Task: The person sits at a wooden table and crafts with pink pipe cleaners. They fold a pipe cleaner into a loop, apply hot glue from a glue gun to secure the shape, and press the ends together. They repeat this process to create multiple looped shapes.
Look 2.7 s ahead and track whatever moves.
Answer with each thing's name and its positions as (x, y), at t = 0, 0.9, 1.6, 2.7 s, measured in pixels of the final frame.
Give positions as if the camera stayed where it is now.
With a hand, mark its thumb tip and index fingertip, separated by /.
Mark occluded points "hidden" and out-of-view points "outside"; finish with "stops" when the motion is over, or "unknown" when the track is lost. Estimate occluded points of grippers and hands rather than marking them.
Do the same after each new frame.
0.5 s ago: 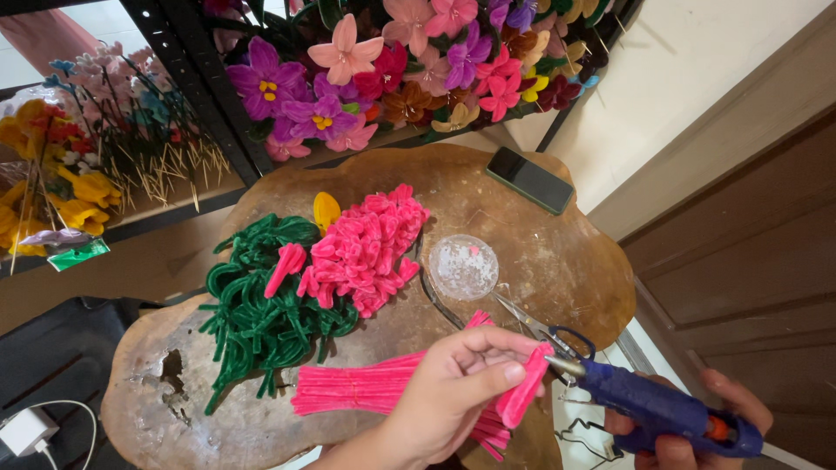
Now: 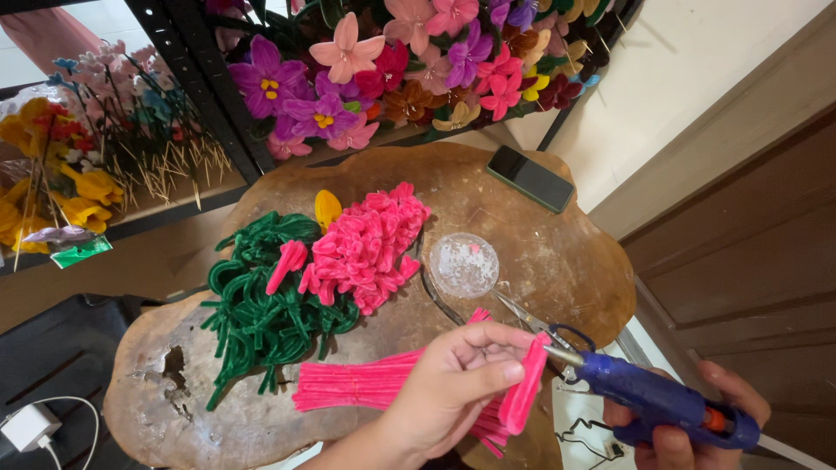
folded pink pipe cleaner loop: (525, 384) (519, 383) (514, 386) (505, 386)
left hand: (522, 373)/(531, 344) (521, 377)/(522, 349) (516, 377)/(517, 347) (508, 380)/(503, 353)
right hand: (626, 410)/(651, 432) (661, 419)/(700, 378) (676, 427)/(705, 380) (658, 408)/(694, 374)

